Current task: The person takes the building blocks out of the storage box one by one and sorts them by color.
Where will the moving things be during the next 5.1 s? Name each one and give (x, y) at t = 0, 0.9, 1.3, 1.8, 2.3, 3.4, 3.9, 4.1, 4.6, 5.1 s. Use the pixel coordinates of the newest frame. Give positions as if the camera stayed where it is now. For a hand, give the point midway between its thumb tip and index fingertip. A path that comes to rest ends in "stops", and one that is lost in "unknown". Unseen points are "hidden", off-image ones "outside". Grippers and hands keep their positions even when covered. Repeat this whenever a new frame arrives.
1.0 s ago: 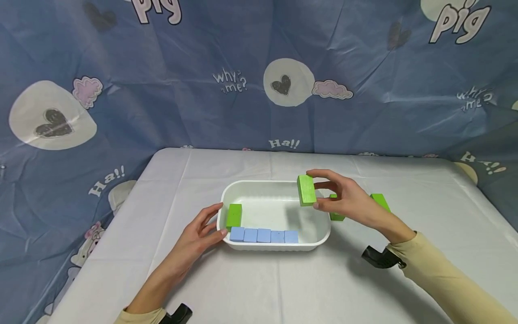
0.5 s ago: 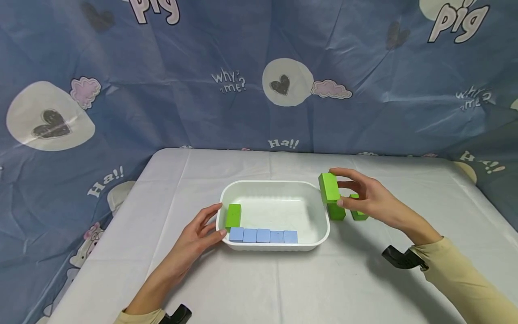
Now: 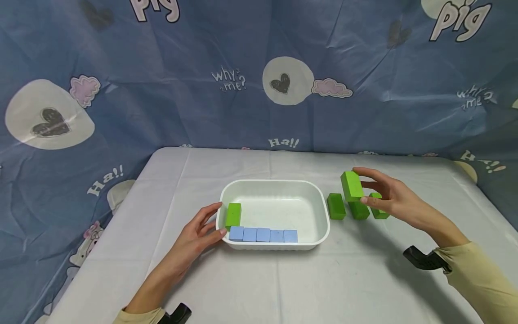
green rectangular block: (352, 186) (393, 193) (403, 197) (402, 206) (398, 205) stops
right hand: (351, 185) (391, 191) (398, 195) (398, 203) (396, 202) (363, 191) (327, 194) (313, 195) (286, 201) (259, 201)

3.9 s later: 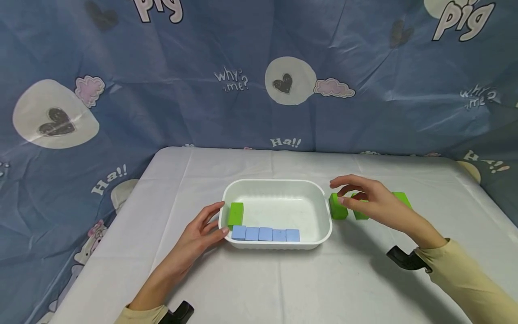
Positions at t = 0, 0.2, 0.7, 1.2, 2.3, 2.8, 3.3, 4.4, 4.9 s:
green rectangular block: (236, 214) (236, 214) (236, 214) (236, 214) (235, 215) (242, 215) (243, 214) (263, 193) (289, 185)
right hand: (330, 194) (315, 194) (288, 200) (262, 200) (235, 211) (240, 212) (243, 212) (264, 191) (290, 185)

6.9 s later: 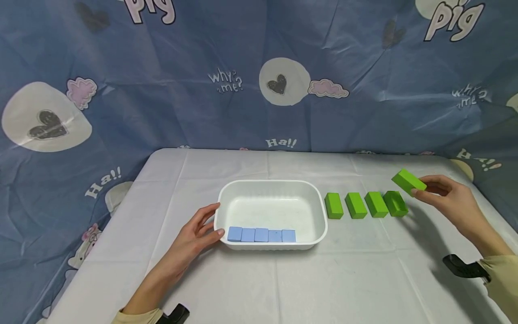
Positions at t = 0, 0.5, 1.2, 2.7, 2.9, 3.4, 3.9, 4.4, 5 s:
green rectangular block: (409, 182) (422, 196) (418, 204) stops
right hand: (409, 187) (423, 198) (415, 203) (385, 189) (370, 192) (327, 204) (291, 220) (285, 234) (285, 236)

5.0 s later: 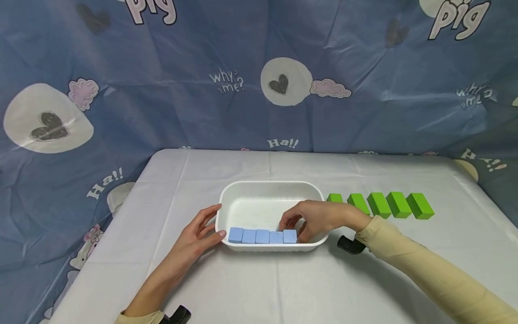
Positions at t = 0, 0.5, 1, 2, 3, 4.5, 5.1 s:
light blue cube: (290, 237) (288, 231) (287, 223) (287, 222) (318, 213) (344, 242) (342, 246)
right hand: (287, 237) (286, 231) (284, 222) (282, 222) (314, 212) (337, 242) (339, 230)

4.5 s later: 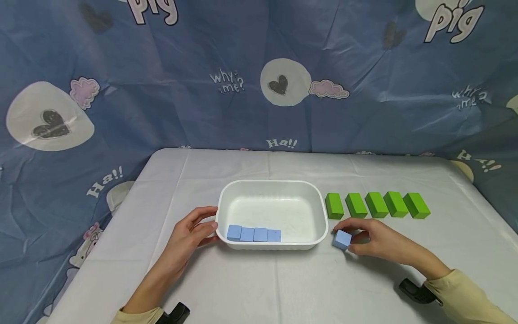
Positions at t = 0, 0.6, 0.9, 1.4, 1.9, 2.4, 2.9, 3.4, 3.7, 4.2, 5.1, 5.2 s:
light blue cube: (274, 236) (274, 236) (274, 236) (274, 236) (274, 236) (274, 236) (273, 236) (273, 233) (273, 230) (273, 222) (283, 207) (287, 207)
right hand: (335, 240) (337, 228) (331, 222) (306, 217) (278, 229) (273, 235) (267, 237) (268, 236) (268, 231) (268, 222) (279, 207) (282, 207)

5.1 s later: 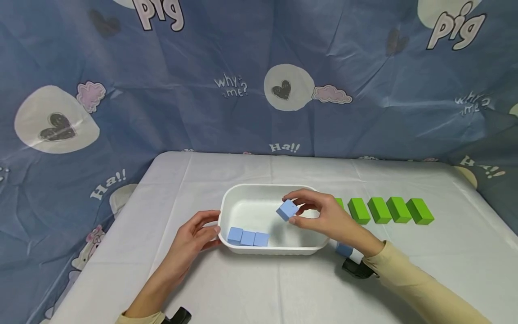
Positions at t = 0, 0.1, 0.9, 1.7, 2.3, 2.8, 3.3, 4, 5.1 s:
light blue cube: (287, 211) (290, 210) (327, 212) (358, 223) (368, 235) (372, 246) stops
right hand: (282, 211) (285, 210) (322, 213) (353, 221) (363, 233) (365, 244) (365, 243) (352, 223) (293, 225)

